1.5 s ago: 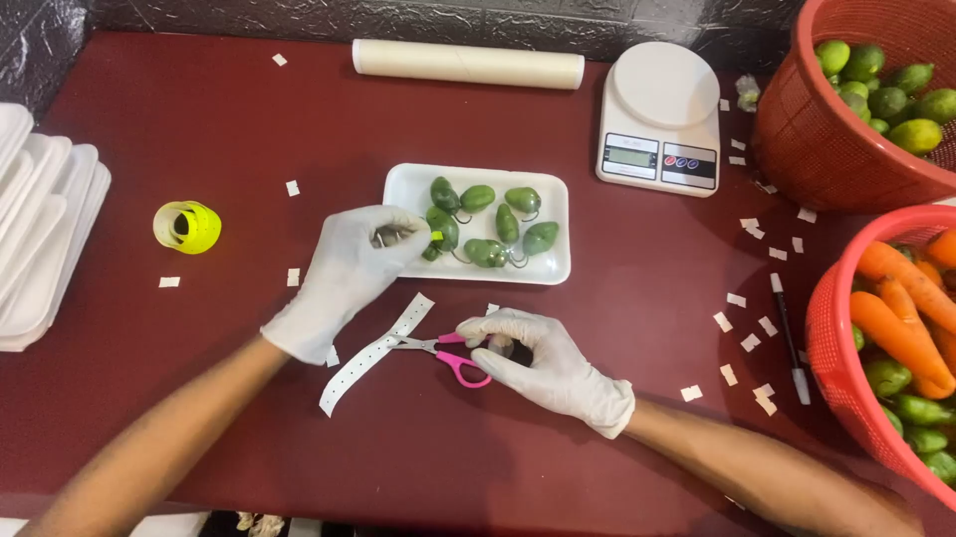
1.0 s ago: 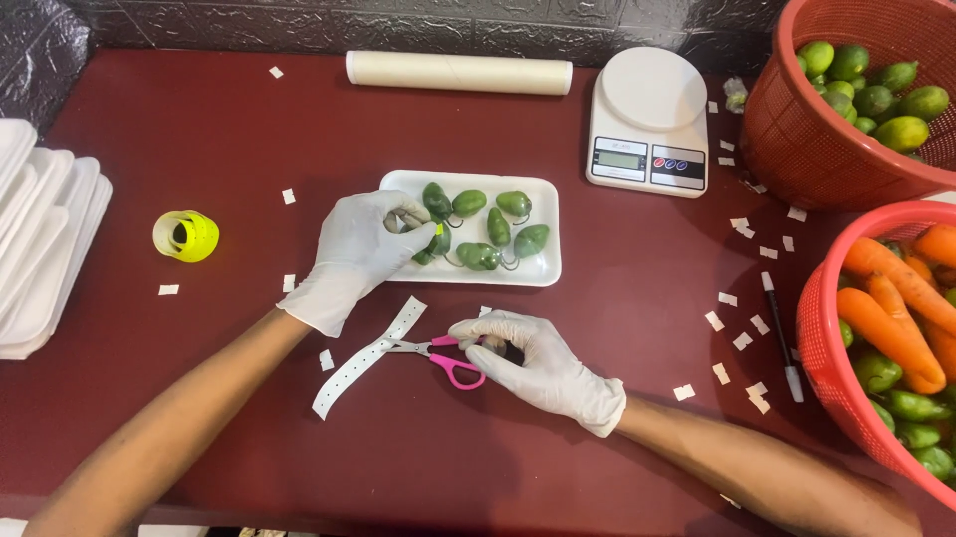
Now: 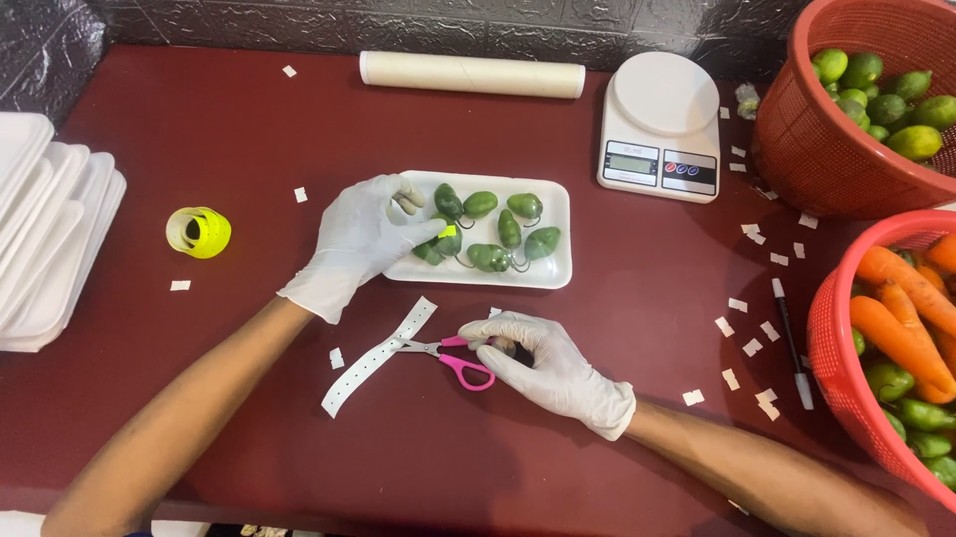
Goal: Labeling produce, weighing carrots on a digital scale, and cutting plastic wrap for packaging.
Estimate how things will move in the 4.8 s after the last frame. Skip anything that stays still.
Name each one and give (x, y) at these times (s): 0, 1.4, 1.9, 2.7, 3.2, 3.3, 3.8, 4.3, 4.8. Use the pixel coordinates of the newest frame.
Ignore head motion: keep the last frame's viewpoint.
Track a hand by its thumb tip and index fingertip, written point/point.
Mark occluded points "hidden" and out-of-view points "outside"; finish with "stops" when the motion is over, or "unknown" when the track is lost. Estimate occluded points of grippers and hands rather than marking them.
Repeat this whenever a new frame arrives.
wrapped tray of green peppers: (480, 230) (482, 246) (475, 247) (473, 248) (472, 247) stops
small yellow sticker: (447, 231) (448, 251) stops
black marker pen: (790, 342) (790, 342) hidden hidden (734, 361) (727, 351) (643, 324) (521, 257) (517, 302)
left hand: (440, 229)/(420, 214) (384, 234)/(383, 197) (376, 233)/(381, 217) (374, 238)/(381, 216) (378, 239)/(382, 222) (381, 240)/(382, 218) (385, 230)/(374, 190) (432, 284)/(423, 245) (418, 290)/(426, 278)
right hand: (483, 349)/(462, 340) (515, 351)/(515, 344) (772, 372)/(775, 307) (730, 374)/(759, 345) (758, 398)/(755, 354) (728, 372)/(739, 348) (655, 351)/(644, 311) (496, 243)/(480, 288) (487, 288)/(464, 291)

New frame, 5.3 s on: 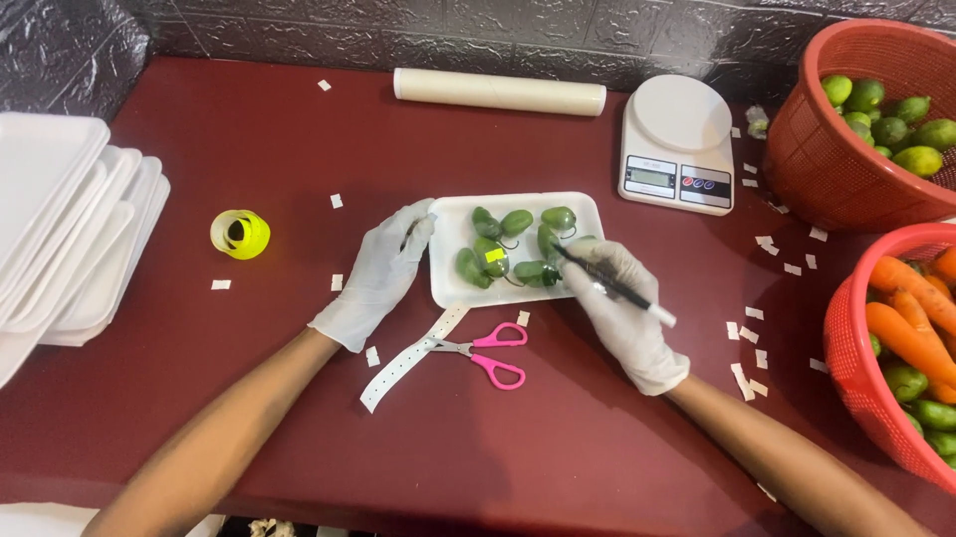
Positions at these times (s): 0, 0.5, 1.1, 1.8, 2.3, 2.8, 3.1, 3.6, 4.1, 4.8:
wrapped tray of green peppers: (515, 249) (536, 265) stops
small yellow sticker: (494, 255) (523, 279) (528, 281) stops
black marker pen: (614, 285) (605, 294) (605, 282) (600, 293) (598, 282) stops
left hand: (430, 216)/(434, 207) (442, 234)/(453, 254) stops
right hand: (564, 267)/(565, 245) (546, 285)/(544, 276) (544, 288)/(545, 282) stops

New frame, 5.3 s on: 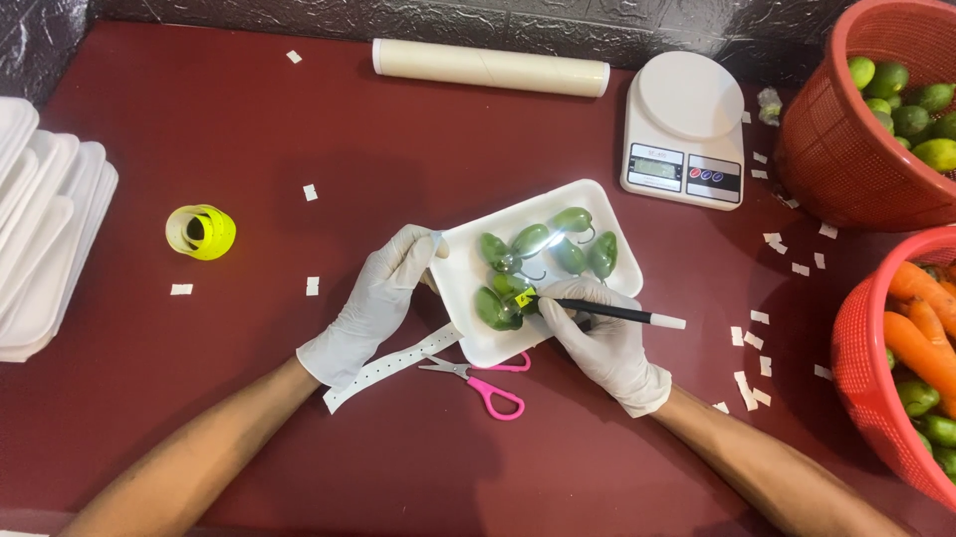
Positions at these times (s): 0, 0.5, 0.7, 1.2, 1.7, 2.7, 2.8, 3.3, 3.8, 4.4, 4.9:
black marker pen: (606, 310) (605, 308) (605, 309) (607, 307) (609, 306) (600, 333) (600, 333) (588, 349) (579, 358) (427, 198) (418, 206)
left hand: (426, 237)/(442, 256) (426, 237)/(442, 253) (426, 238)/(442, 252) (426, 237)/(442, 255) (425, 237)/(441, 254) (464, 307)/(475, 284) (467, 311)/(478, 293) (485, 331)/(494, 312) (501, 359)/(509, 339) (399, 226)/(376, 219) (441, 248)/(432, 237)
right hand: (540, 299)/(539, 299) (538, 298)/(537, 298) (538, 299)/(537, 298) (539, 297)/(539, 299) (542, 297)/(542, 300) (547, 318)/(553, 302) (549, 321)/(554, 303) (534, 345)/(536, 330) (524, 370)/(529, 352) (508, 414)/(531, 403) (510, 421)/(537, 407)

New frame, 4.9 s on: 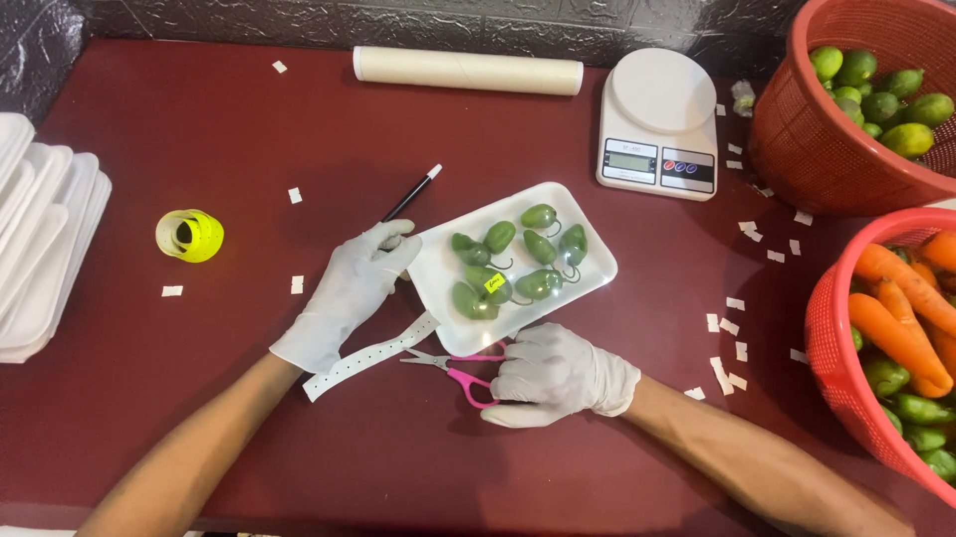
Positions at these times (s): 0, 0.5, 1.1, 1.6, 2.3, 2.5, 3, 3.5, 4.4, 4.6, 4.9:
wrapped tray of green peppers: (508, 267) (513, 274) (342, 90) (201, 74) (185, 103) stops
small yellow sticker: (494, 282) (506, 295) (328, 120) (199, 85) (183, 101) stops
pink-handled scissors: (460, 370) (460, 370) (460, 370) (460, 370) (460, 370) (460, 370) (460, 370) (459, 376) (358, 325) (345, 323) (312, 314)
white label backing strip: (369, 355) (369, 355) (369, 355) (369, 355) (369, 355) (369, 355) (369, 355) (369, 355) (267, 358) (282, 374) (244, 352)
empty white foam tray: (10, 145) (10, 145) (10, 145) (10, 145) (10, 145) (10, 145) (10, 145) outside outside (189, 215) (481, 268)
left hand: (419, 243)/(413, 233) (426, 251)/(440, 249) (250, 129)/(250, 114) (173, 160)/(147, 140) (92, 95)/(86, 91) (168, 64)/(148, 42) (422, 138)/(426, 99) outside (15, 252)/(19, 232) (260, 270)/(250, 247) (460, 317)/(461, 286)
right hand: (484, 405)/(512, 392) (485, 405)/(508, 391) (482, 405)/(513, 392) (481, 413)/(512, 401) (477, 410)/(509, 396) (476, 407)/(510, 395) (480, 403)/(532, 398) (484, 410)/(471, 389) (372, 367)/(364, 348) (360, 378)/(350, 343) (450, 425)/(444, 396)

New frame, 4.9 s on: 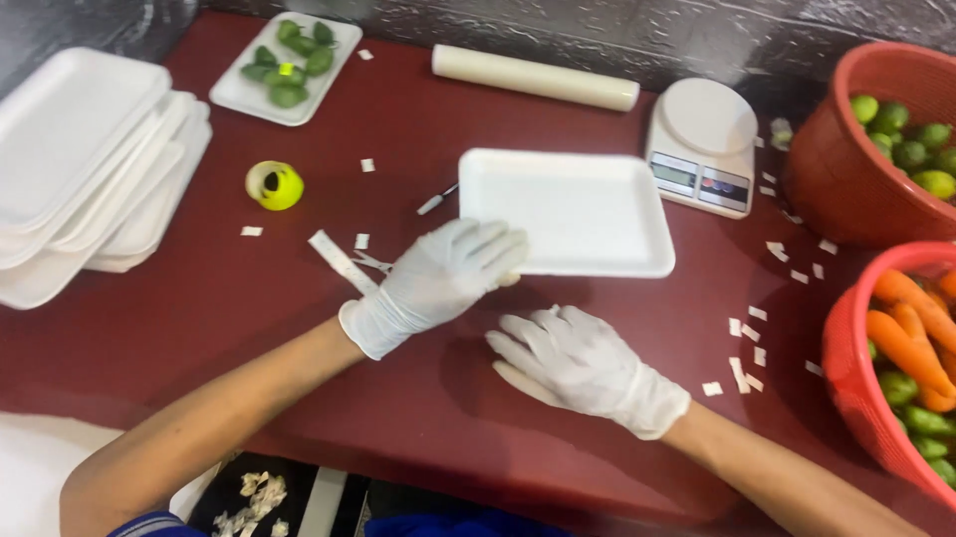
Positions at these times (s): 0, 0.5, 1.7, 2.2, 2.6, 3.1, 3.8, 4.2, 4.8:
empty white foam tray: (565, 212) (578, 234) (514, 191) (503, 189) (481, 178) (476, 170) (512, 149) (546, 161) (577, 204)
white digital kitchen scale: (702, 146) (702, 146) (700, 142) (689, 187) (651, 246) (610, 277) (601, 267) (572, 270) (572, 270)
left hand: (520, 273)/(524, 246) (516, 277)/(530, 259) (475, 247)/(471, 214) (463, 243)/(463, 218) (435, 235)/(440, 209) (433, 228)/(438, 204) (461, 210)/(462, 189) (486, 214)/(491, 192) (516, 243)/(529, 227)
right hand: (502, 363)/(500, 337) (620, 328)/(625, 289) (640, 158)/(724, 107) (620, 206)/(694, 158) (578, 281)/(653, 216) (625, 327)/(629, 248) (615, 324)/(635, 239) (629, 246)/(635, 207) (670, 229)/(658, 268)

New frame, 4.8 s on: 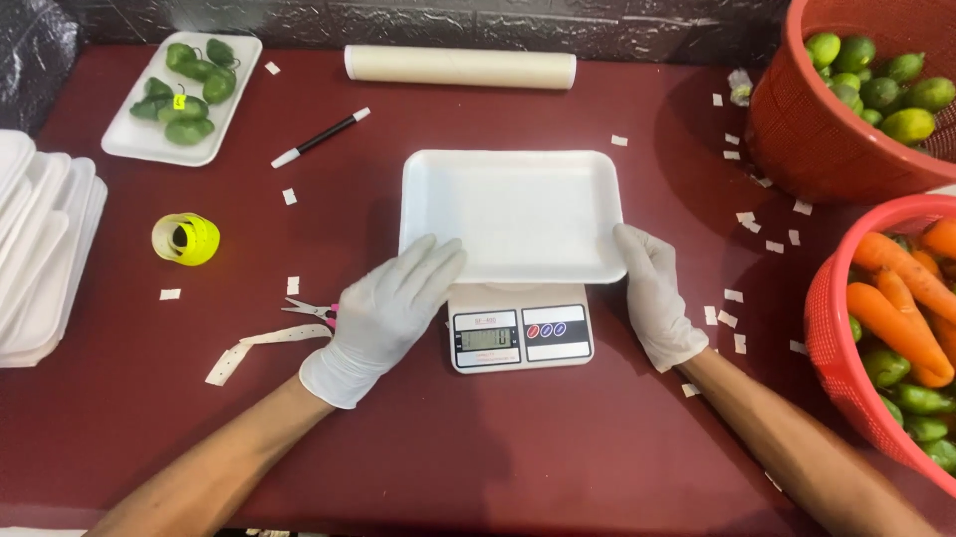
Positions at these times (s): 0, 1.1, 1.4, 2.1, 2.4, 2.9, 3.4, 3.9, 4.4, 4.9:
orange carrot: (908, 272) (908, 272) (908, 272) (908, 272) (908, 272) (908, 272) (908, 272) (908, 272) (908, 267) (934, 228)
left hand: (449, 274)/(459, 255) (467, 369)/(426, 349) (456, 355)/(422, 345) (460, 358)/(419, 338) (461, 358)/(419, 340) (461, 361)/(420, 342) (458, 365)/(419, 347) stops
right hand: (619, 228)/(613, 272) (617, 230)/(624, 235) (609, 241)/(635, 219) (571, 327)/(561, 329) (566, 318)/(571, 334) (575, 329)/(574, 343) (678, 334)/(659, 347) outside outside/(953, 240) (951, 245)/outside

